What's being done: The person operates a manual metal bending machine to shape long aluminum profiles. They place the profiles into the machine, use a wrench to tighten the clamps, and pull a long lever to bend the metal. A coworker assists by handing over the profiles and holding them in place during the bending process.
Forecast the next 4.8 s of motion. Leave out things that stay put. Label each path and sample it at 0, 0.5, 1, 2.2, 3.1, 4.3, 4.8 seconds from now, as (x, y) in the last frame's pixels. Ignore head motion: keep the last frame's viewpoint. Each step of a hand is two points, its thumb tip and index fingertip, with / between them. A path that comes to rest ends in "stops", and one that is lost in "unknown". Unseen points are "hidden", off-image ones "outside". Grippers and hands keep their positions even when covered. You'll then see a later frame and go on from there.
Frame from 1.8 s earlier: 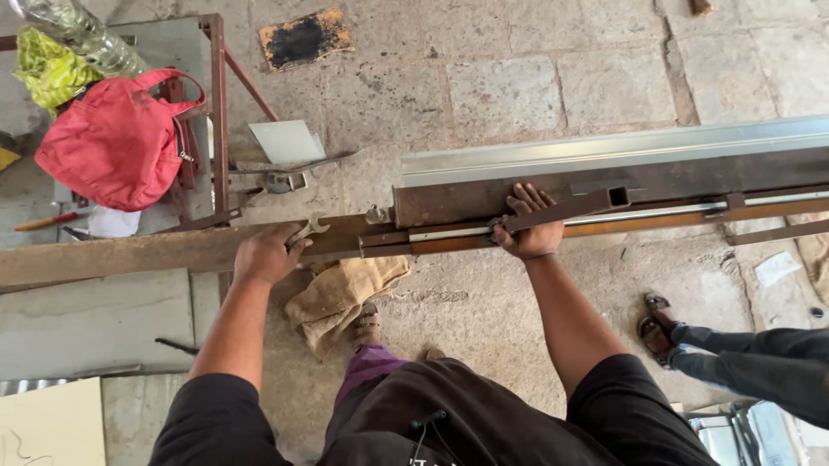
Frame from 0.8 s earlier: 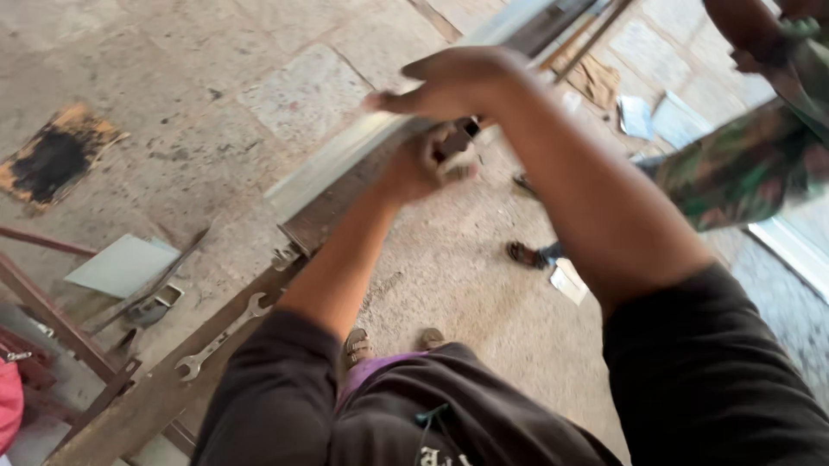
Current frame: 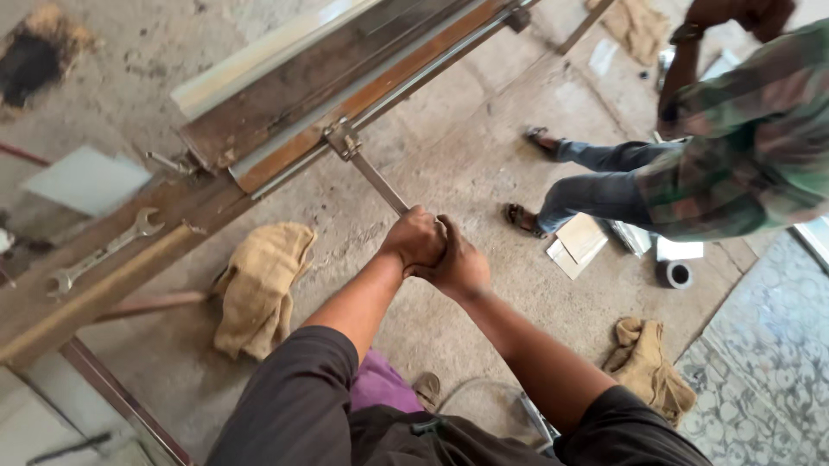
orange bending bar with lever handles: (508, 13) (528, 3) outside (360, 103) (389, 110) (292, 197) (178, 300)
left hand: (442, 243)/(432, 245) (440, 249)/(433, 245) (433, 237)/(427, 231) (314, 369)/(305, 348) (396, 276)/(385, 263) (305, 217)/(316, 218) (191, 318)/(203, 314)
right hand: (405, 274)/(445, 213) (416, 263)/(435, 212) (422, 235)/(444, 200) (321, 380)/(325, 372) (482, 289)/(487, 271) (555, 171)/(568, 175) (483, 261)/(491, 260)

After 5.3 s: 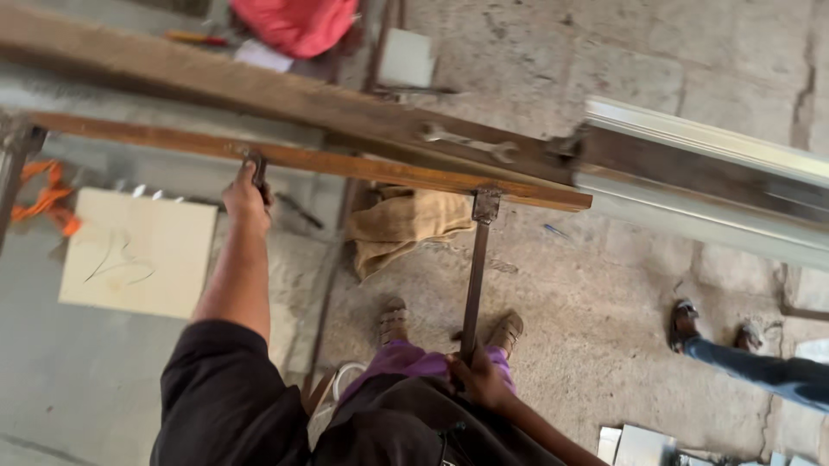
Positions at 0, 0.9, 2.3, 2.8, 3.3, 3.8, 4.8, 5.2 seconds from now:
steel open-ended wrench: (466, 141) (466, 141) (480, 168) (477, 181) (495, 193) (543, 182) (520, 208) (588, 190)
orange bending bar with lever handles: (255, 153) (133, 147) (145, 149) stops
metal clamp bolt: (563, 146) (563, 146) (563, 146) (513, 175) (515, 173) (502, 167) (508, 179) (511, 171)
left hand: (251, 161)/(260, 175) (316, 251)/(317, 263) (455, 167)/(451, 164) (459, 188)/(454, 191) (478, 191)/(455, 194) (605, 174)/(590, 182) (329, 166)/(344, 174) (532, 221)/(530, 204)
right hand: (450, 356)/(454, 335) (353, 174)/(331, 190) (569, 253)/(555, 246) (460, 234)/(446, 228) (469, 205)/(441, 206) (601, 195)/(578, 195) (482, 301)/(470, 284) (661, 168)/(646, 181)

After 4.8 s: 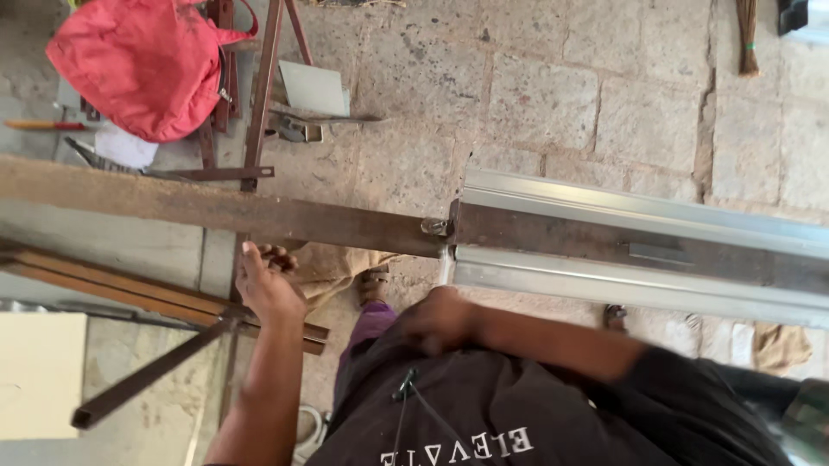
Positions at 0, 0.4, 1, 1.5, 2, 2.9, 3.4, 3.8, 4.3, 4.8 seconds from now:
steel open-ended wrench: (443, 268) (512, 263) (481, 202) (445, 217) (405, 191) (361, 233) (363, 225) (343, 221) stops
metal clamp bolt: (435, 227) (434, 223) (439, 217) (433, 207) (435, 211) (438, 218) (440, 222) (440, 222) (439, 219) (440, 212)
left hand: (243, 241)/(262, 244) (460, 272)/(457, 253) (407, 226)/(405, 225) (298, 181)/(301, 180) (351, 164)/(357, 164) (336, 228)/(341, 220) (370, 216)/(356, 198) (419, 202)/(415, 189) (436, 206)/(432, 196) (431, 191)/(427, 184)
right hand: (418, 358)/(405, 341) (571, 218)/(558, 232) (530, 150)/(522, 171) (430, 276)/(436, 255) (382, 223)/(392, 213) (436, 228)/(438, 206) (464, 225)/(461, 173) (476, 214)/(473, 176) (475, 202)/(472, 180) (471, 197)/(465, 182)

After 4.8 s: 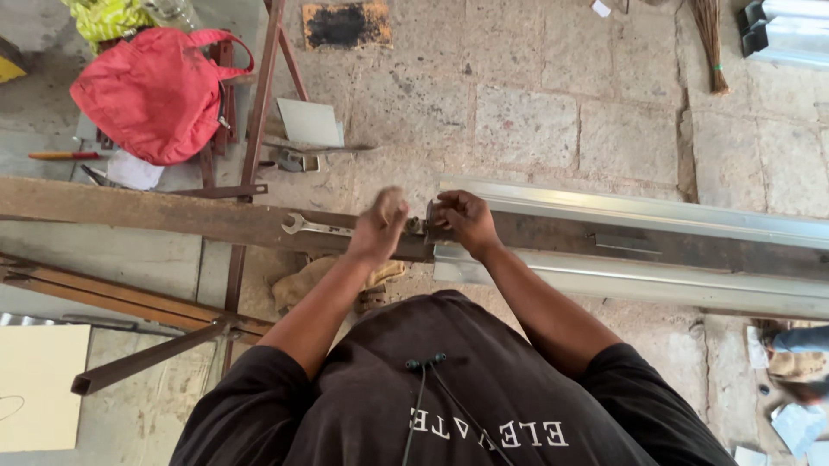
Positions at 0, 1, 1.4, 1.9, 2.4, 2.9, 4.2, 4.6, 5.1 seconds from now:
metal clamp bolt: (414, 227) (402, 229) (411, 230) (400, 223) (409, 228) (419, 224) (411, 240) (431, 255) (431, 255)
left hand: (405, 209)/(402, 204) (393, 190)/(387, 179) (408, 210)/(404, 202) (393, 197)/(389, 183) (399, 202)/(397, 187) (416, 216)/(408, 199) (401, 211)/(398, 196) (392, 224)/(380, 205) (489, 324)/(475, 337)
right hand: (446, 215)/(439, 203) (451, 210)/(447, 201) (450, 211)/(446, 201) (448, 206)/(443, 196) (442, 208)/(437, 199) (434, 203)/(428, 194) (470, 225)/(465, 219) (512, 251)/(508, 246) (572, 316)/(568, 314)

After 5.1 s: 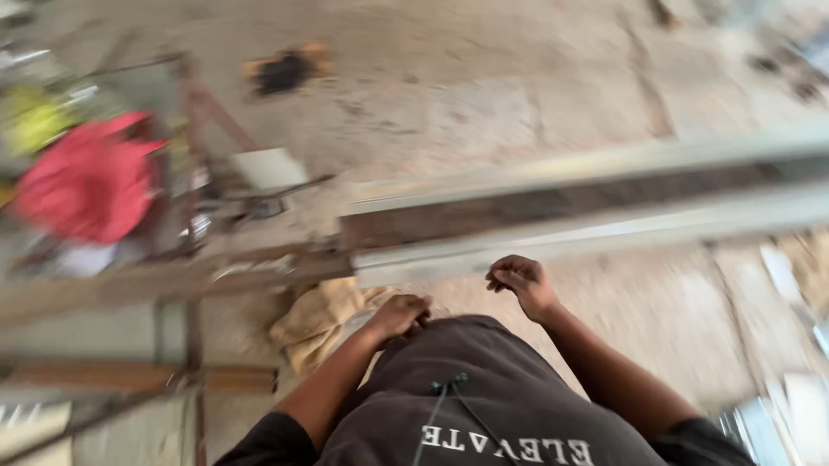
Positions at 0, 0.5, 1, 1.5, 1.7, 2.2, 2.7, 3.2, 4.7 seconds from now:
long silver metal profile: (609, 163) (544, 253) (592, 228) (627, 357) (659, 394) outside hidden hidden hidden
dark steel clamping beam: (615, 194) (615, 194) (615, 194) (615, 194) (615, 194) (615, 194) (615, 194) (615, 194) (533, 245)
left hand: (428, 297)/(425, 315) (435, 261)/(449, 280) (420, 229)/(421, 229) (446, 293)/(441, 295) (498, 298)/(490, 299) (704, 351)/(694, 365) (590, 428)/(568, 413) (484, 442)/(467, 430) (393, 257)/(392, 260)
right hand: (503, 266)/(499, 266) (647, 235)/(636, 242) (638, 229)/(628, 231) (643, 381)/(634, 383) (642, 418)/(638, 417) outside outside outside (664, 214)/(652, 220)

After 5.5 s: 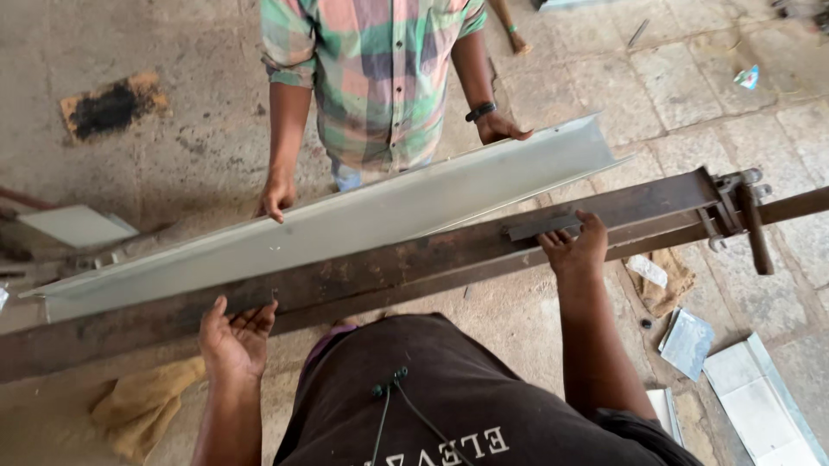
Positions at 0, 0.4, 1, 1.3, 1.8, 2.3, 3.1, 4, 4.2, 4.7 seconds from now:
long silver metal profile: (343, 224) (343, 224) (343, 224) (328, 368) (355, 343) (387, 328) (414, 287) (408, 214) stops
dark steel clamping beam: (382, 268) (382, 265) (398, 275) (330, 323) stops
left hand: (219, 299)/(246, 292) (223, 297)/(249, 290) (245, 319)/(265, 317) (271, 360)/(268, 358) (281, 373)/(277, 372) (317, 375)/(310, 360) (322, 360)/(315, 340) outside outside outside
right hand: (578, 212)/(581, 226) (579, 210)/(582, 221) (582, 199)/(570, 199) (561, 224)/(569, 233) (513, 272)/(522, 264) (515, 264)/(525, 258) (525, 273)/(537, 267) (367, 408)/(358, 395) (268, 436)/(263, 424) outside

